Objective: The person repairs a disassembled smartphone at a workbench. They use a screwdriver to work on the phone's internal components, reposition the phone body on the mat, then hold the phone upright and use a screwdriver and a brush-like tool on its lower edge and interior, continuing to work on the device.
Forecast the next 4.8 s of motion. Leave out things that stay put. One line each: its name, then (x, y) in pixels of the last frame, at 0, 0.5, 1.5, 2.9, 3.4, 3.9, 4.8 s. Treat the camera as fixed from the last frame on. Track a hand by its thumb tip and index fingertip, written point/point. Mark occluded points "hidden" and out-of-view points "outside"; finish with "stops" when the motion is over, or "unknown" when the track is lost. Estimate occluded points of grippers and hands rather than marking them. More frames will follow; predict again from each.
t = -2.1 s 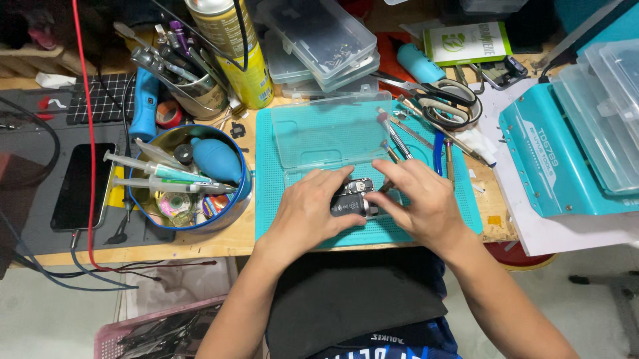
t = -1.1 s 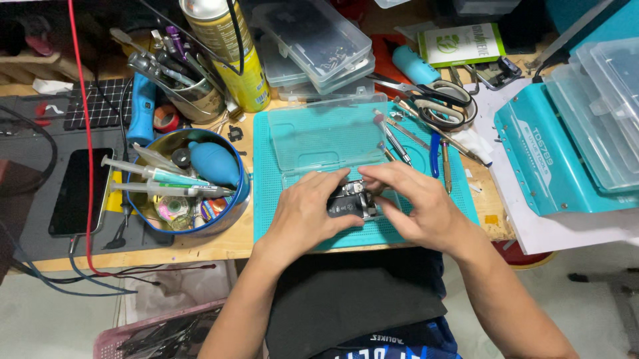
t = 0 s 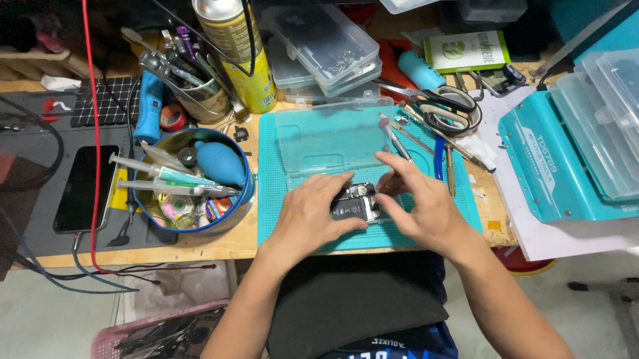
left hand: (364, 226)/(350, 175) (364, 227)/(350, 176) (332, 216)/(316, 176) (361, 224)/(348, 176) stops
right hand: (378, 199)/(380, 153) (382, 204)/(376, 159) (383, 194)/(390, 138) (386, 191)/(386, 154) (384, 194)/(383, 159) (372, 183)/(380, 155) (372, 192)/(375, 151)

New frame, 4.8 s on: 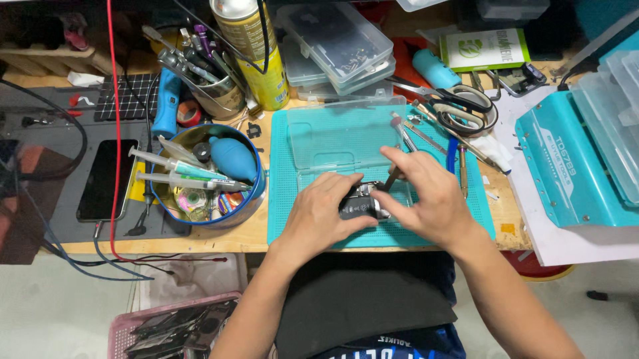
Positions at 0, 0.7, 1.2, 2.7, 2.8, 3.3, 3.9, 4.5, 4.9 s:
dark precision screwdriver with silver cap: (391, 178) (394, 182) (398, 178) (411, 167) (401, 166) (415, 166) (405, 181) (399, 182) (394, 182)
left hand: (374, 224)/(359, 176) (374, 223)/(359, 176) (376, 224)/(361, 177) (370, 225)/(354, 174) (367, 226)/(351, 175) (366, 226)/(350, 177) (388, 226)/(379, 173) (392, 229)/(387, 182) (389, 226)/(384, 181)
right hand: (382, 192)/(387, 150) (385, 195)/(393, 149) (387, 191)/(395, 145) (396, 178)/(398, 150) (393, 172)/(394, 162) (405, 171)/(408, 161) (400, 189)/(405, 153) (389, 191)/(394, 156) (387, 195)/(389, 158)

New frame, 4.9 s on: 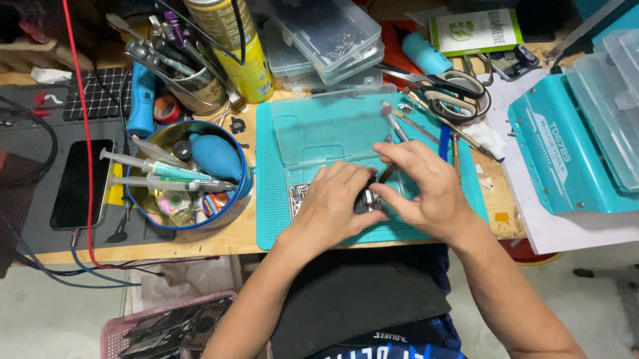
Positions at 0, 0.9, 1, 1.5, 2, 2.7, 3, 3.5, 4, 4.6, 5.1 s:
dark precision screwdriver with silver cap: (386, 174) (386, 175) (388, 170) (390, 167) (391, 169) (395, 157) (378, 151) (408, 178) (399, 187) (399, 185) (393, 184)
left hand: (383, 218)/(376, 173) (382, 219)/(376, 171) (382, 218)/(371, 170) (382, 218)/(372, 171) (383, 219)/(372, 171) (341, 216)/(326, 172) (335, 215)/(318, 175) (368, 219)/(360, 172) (372, 218)/(362, 170) stops
right hand: (380, 187)/(380, 149) (386, 189)/(373, 154) (384, 177)/(381, 137) (382, 178)/(380, 133) (386, 184)/(380, 138) (384, 169)/(383, 142) (372, 158)/(373, 153) (399, 190)/(412, 149) (390, 196)/(391, 161) (390, 195)/(391, 161) (392, 194)/(382, 163)

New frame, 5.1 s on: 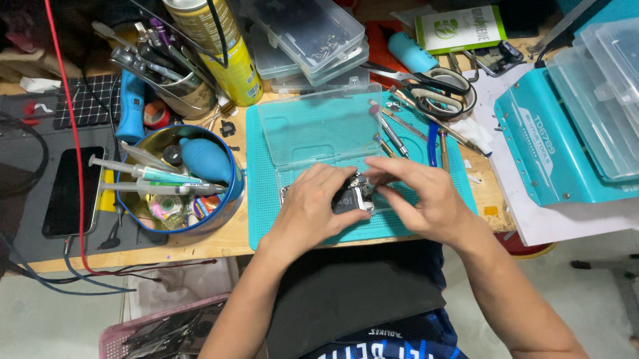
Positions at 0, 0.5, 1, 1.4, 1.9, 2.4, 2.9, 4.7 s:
dark precision screwdriver with silver cap: (384, 182) (383, 183) (383, 184) (387, 181) (386, 177) (387, 175) (366, 159) (388, 184)
left hand: (366, 215)/(354, 170) (368, 217)/(357, 173) (367, 216)/(358, 173) (369, 217)/(357, 174) (360, 218)/(344, 171) (352, 218)/(334, 169) (351, 218)/(333, 170) (369, 218)/(356, 167)
right hand: (384, 192)/(372, 161) (380, 204)/(372, 162) (377, 203)/(373, 160) (384, 195)/(376, 153) (379, 199)/(377, 151) (377, 196)/(384, 141) (362, 163)/(359, 159) (379, 192)/(381, 161)

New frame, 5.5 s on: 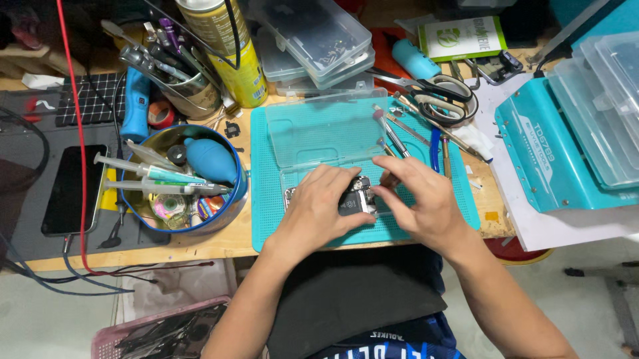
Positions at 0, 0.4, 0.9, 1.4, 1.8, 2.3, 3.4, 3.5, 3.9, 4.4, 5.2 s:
dark precision screwdriver with silver cap: (387, 183) (379, 185) (383, 181) (387, 180) (384, 187) (386, 183) (391, 175) (393, 165) (369, 158) (392, 188) (384, 191)
left hand: (369, 221)/(357, 170) (369, 219)/(357, 169) (371, 221)/(357, 171) (370, 221)/(358, 172) (371, 220)/(358, 171) (364, 220)/(353, 170) (343, 220)/(326, 169) (337, 221)/(320, 171) (334, 225)/(316, 175) (359, 225)/(347, 173) (361, 221)/(347, 171)
right hand: (376, 195)/(372, 162) (376, 195)/(371, 160) (378, 193)/(378, 155) (378, 193)/(382, 150) (378, 200)/(380, 155) (380, 194)/(382, 151) (383, 188)/(396, 131) (383, 178)/(387, 140) (366, 163)/(368, 156) (384, 200)/(391, 156) (373, 201)/(380, 169)

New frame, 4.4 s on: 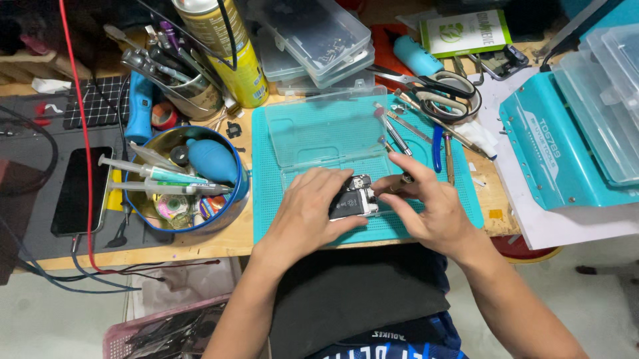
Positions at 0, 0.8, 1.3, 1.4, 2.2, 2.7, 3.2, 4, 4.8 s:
dark precision screwdriver with silver cap: (394, 186) (387, 189) (382, 191) (380, 190) (383, 190) (385, 189) (389, 184) (376, 157) (389, 189)
left hand: (362, 223)/(349, 172) (364, 220)/(350, 169) (363, 221)/(348, 170) (363, 220)/(348, 170) (363, 221)/(349, 171) (365, 222)/(350, 171) (366, 220)/(350, 171) (347, 222)/(326, 174) (361, 219)/(349, 169)
right hand: (387, 198)/(393, 154) (376, 199)/(382, 168) (380, 203)/(371, 172) (379, 199)/(374, 165) (382, 203)/(374, 165) (381, 203)/(379, 158) (382, 200)/(386, 152) (370, 161)/(370, 153) (382, 199)/(380, 164)

